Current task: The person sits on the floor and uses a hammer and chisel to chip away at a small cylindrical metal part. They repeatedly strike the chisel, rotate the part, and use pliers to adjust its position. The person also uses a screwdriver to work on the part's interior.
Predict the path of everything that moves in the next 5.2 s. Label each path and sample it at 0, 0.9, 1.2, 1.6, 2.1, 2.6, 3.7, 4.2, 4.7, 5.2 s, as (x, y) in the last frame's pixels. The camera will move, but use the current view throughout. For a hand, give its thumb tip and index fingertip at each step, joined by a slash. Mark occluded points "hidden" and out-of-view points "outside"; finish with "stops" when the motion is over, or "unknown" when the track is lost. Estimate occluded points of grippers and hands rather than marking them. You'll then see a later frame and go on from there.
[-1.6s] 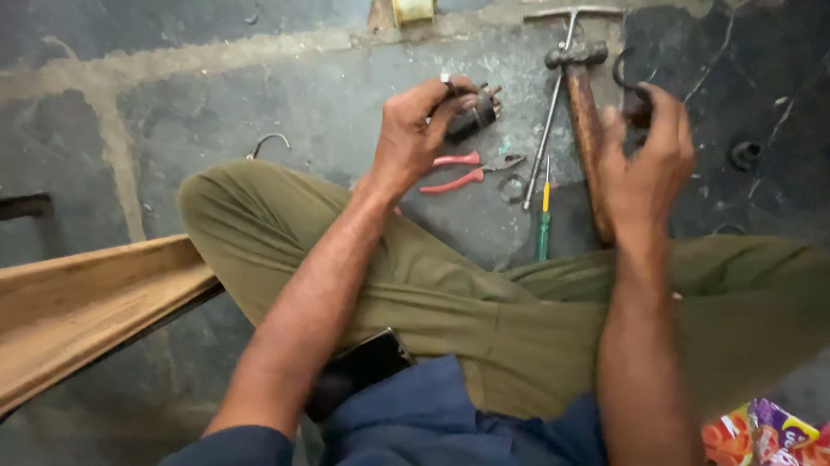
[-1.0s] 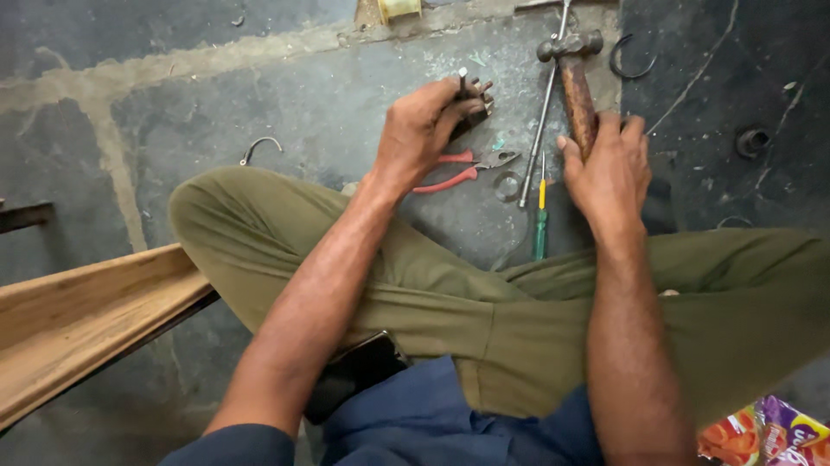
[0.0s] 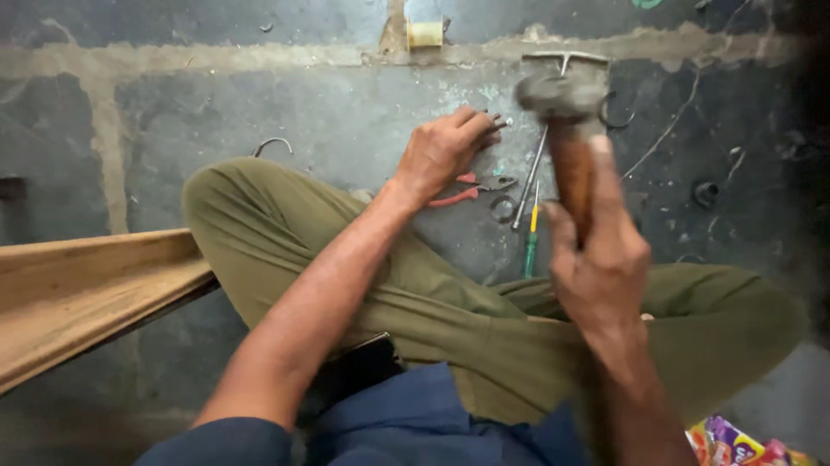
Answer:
ball-peen hammer with wooden handle: (576, 175) (790, 185) (592, 185) (550, 182) (571, 170) (573, 141) (572, 151) stops
thin steel chisel: (495, 126) (494, 122) (493, 120) (484, 121) (492, 116) (491, 181) (500, 176) (496, 174) (621, 165) (550, 157)
black cylindrical metal part with terminals: (482, 135) (481, 134) (479, 135) (476, 131) (475, 126) (471, 138) (466, 138) (466, 125) (450, 134) (462, 134)
left hand: (495, 138)/(488, 125) (492, 137)/(486, 127) (484, 137)/(482, 129) (480, 131)/(484, 122) (476, 126)/(482, 113) (465, 165)/(461, 113) (478, 169)/(467, 128) (467, 145)/(454, 102) (458, 159)/(447, 111) (460, 154)/(459, 111)
right hand: (554, 206)/(604, 155) (631, 239)/(702, 198) (588, 208)/(647, 152) (561, 206)/(600, 153) (556, 190)/(597, 144) (563, 158)/(589, 126) (515, 187)/(519, 187) (498, 185)/(507, 192) (615, 166)/(622, 153) (544, 166)/(556, 155)

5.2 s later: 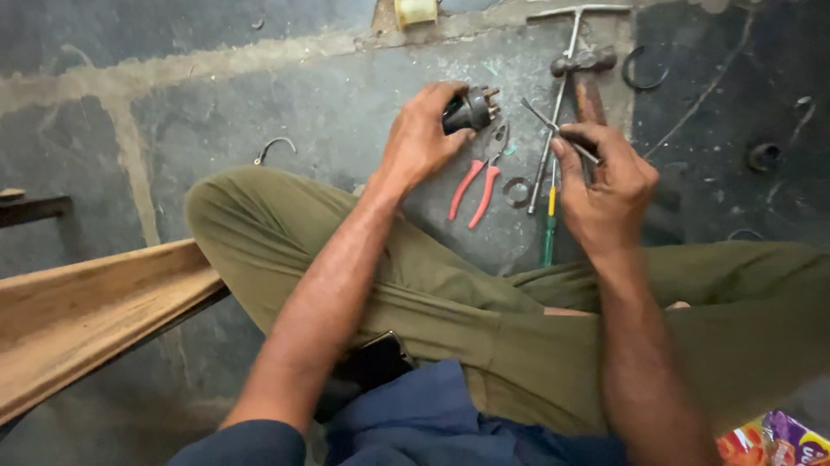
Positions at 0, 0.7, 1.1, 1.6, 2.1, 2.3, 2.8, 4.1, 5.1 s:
ball-peen hammer with wooden handle: (593, 119) (593, 119) (593, 119) (593, 119) (600, 120) (508, 118) (506, 122) (540, 135) (586, 135)
thin steel chisel: (562, 132) (498, 121) (476, 96) (471, 65) (476, 75) (477, 65) (483, 84) (485, 84) (502, 146)
left hand: (468, 134)/(463, 86) (465, 121)/(471, 79) (477, 113)/(478, 87) (470, 89)/(472, 80) (479, 94)/(478, 82) (478, 94)/(478, 84) (479, 94)/(484, 82) (478, 97)/(483, 85) (483, 135)/(461, 94)
right hand: (555, 142)/(568, 128) (496, 128)/(500, 118) (477, 100)/(486, 86) (573, 132)/(621, 97) (569, 146)/(621, 82) (516, 131)/(535, 60) (505, 119)/(526, 30) (540, 152)/(562, 94) (526, 154)/(528, 146)

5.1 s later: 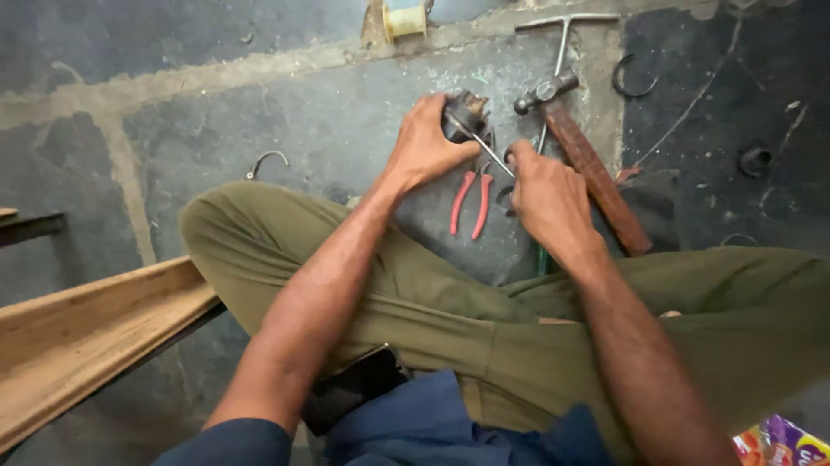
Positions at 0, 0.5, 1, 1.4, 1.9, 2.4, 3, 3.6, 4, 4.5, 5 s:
ball-peen hammer with wooden handle: (580, 153) (580, 153) (580, 153) (580, 153) (580, 153) (580, 153) (580, 153) (580, 153) (580, 153) (575, 150) (578, 136)
thin steel chisel: (492, 154) (501, 156) (585, 151) (591, 155) (568, 145) (559, 153) (511, 168) (480, 118) (465, 110) (456, 114) (474, 122)
black cylindrical metal part with terminals: (462, 118) (466, 121) (444, 113) (456, 123) (460, 128) (460, 137) (467, 139) (471, 149) stops
left hand: (473, 143)/(451, 103) (478, 147)/(458, 97) (462, 141)/(431, 97) (470, 151)/(455, 101) (462, 153)/(454, 100) (461, 163)/(457, 113) (468, 163)/(467, 116) (474, 135)/(480, 120) (471, 130)/(473, 120) (467, 131)/(471, 120) (474, 135)/(474, 126)
right hand: (515, 161)/(518, 153) (504, 167)/(517, 169) (576, 150)/(588, 148) (583, 160)/(600, 144) (571, 153)/(578, 144) (551, 156)/(558, 149) (509, 180)/(516, 167) (534, 146)/(546, 97) (572, 158)/(608, 134) (556, 165)/(590, 137) (570, 141)/(592, 117)

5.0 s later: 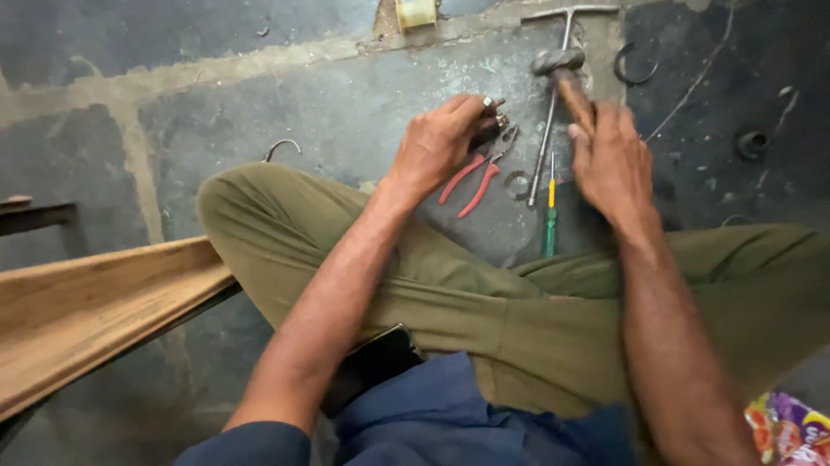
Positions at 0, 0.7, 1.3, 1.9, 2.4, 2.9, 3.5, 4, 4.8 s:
ball-peen hammer with wooden handle: (585, 119) (540, 149) (632, 200) (601, 125) (596, 133) stops
thin steel chisel: (484, 109) (488, 108) (489, 105) (474, 117) (500, 143) (498, 144) (512, 136) (604, 97) (567, 112)
black cylindrical metal part with terminals: (484, 129) (483, 128) (484, 124) (483, 119) (482, 133) (466, 126) (484, 108) (447, 90) (476, 128)
left hand: (484, 121)/(484, 112) (481, 120)/(487, 106) (480, 117)/(487, 104) (487, 127)/(490, 100) (485, 156)/(491, 93) (482, 156)/(456, 116) (489, 126)/(470, 96) (471, 111)/(458, 91) (479, 150)/(473, 105)
right hand: (575, 129)/(595, 106) (553, 181)/(586, 99) (587, 205)/(657, 125) (590, 135)/(611, 82) (507, 157)/(514, 132) (519, 163)/(520, 159) (527, 158)/(529, 149) (602, 110)/(610, 102) (563, 117)/(570, 101)

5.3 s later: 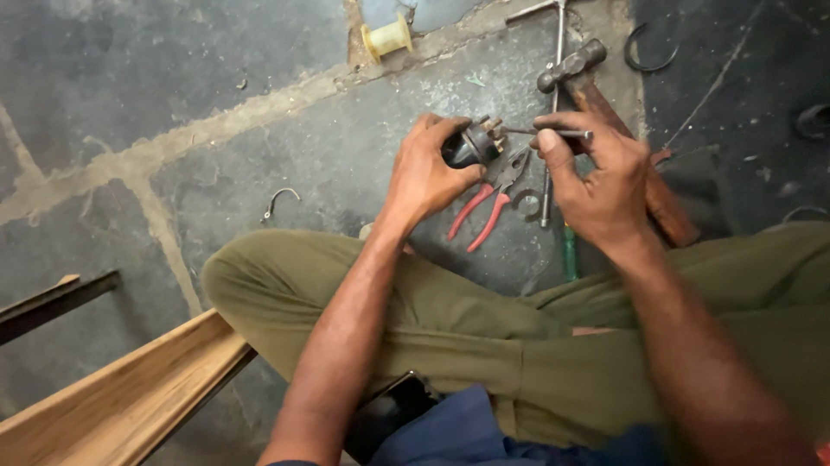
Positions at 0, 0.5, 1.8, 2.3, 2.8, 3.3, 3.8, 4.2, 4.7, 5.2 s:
ball-peen hammer with wooden handle: (613, 129) (613, 129) (602, 119) (610, 245) (568, 247) (536, 205) (573, 209) (541, 186) (586, 190) (635, 185)
thin steel chisel: (547, 132) (517, 161) (450, 126) (478, 125) (485, 130) (476, 122) (472, 113) (473, 105) (462, 96) (474, 102)
black cylindrical metal part with terminals: (471, 145) (467, 140) (470, 149) (474, 144) (478, 145) (473, 138) (469, 134) (465, 128) (462, 128) (469, 128)
left hand: (476, 170)/(467, 121) (473, 163)/(462, 114) (470, 144)/(468, 132) (475, 142)/(475, 130) (468, 145)/(476, 132) (475, 135)/(472, 128) (476, 124)/(467, 119) (469, 121)/(469, 115) (465, 115)/(461, 103) (472, 117)/(468, 106)
right hand: (545, 135)/(544, 119) (518, 167)/(516, 154) (584, 141)/(621, 100) (577, 242)/(621, 178) (582, 253)/(603, 205) (575, 227)/(586, 166) (576, 229)/(603, 165) (565, 219)/(581, 160) (594, 225)/(633, 169) (610, 258)/(674, 176)

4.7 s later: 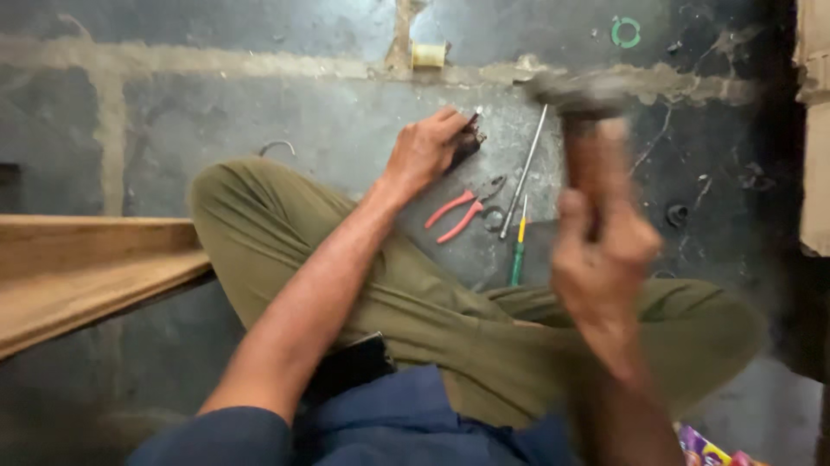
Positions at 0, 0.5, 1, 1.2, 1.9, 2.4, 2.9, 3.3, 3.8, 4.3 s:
ball-peen hammer with wooden handle: (587, 168) (622, 165) (678, 170) (660, 188) (568, 174) (565, 196) stops
thin steel chisel: (471, 122) (478, 130) (476, 124) (478, 129) (487, 186) (478, 183) (501, 181) (496, 194) (551, 165) (545, 157)
black cylindrical metal part with terminals: (463, 146) (468, 148) (467, 145) (468, 147) (466, 160) (465, 165) (468, 151) (485, 175) (465, 148) (474, 160)
left hand: (469, 137)/(468, 127) (473, 140)/(472, 132) (476, 136)/(473, 128) (478, 140)/(473, 131) (470, 187)/(459, 138) (466, 188)/(449, 148) (479, 179)/(472, 165) (466, 178)/(473, 149) (479, 175)/(465, 152) (480, 169)/(486, 160)
right hand: (575, 206)/(618, 160) (587, 223)/(642, 166) (613, 218)/(677, 159) (566, 210)/(609, 155) (557, 183)/(576, 155) (487, 211)/(498, 203) (507, 189)/(508, 185) (495, 216)/(497, 210) (550, 175)/(559, 160) (545, 170)/(547, 161)

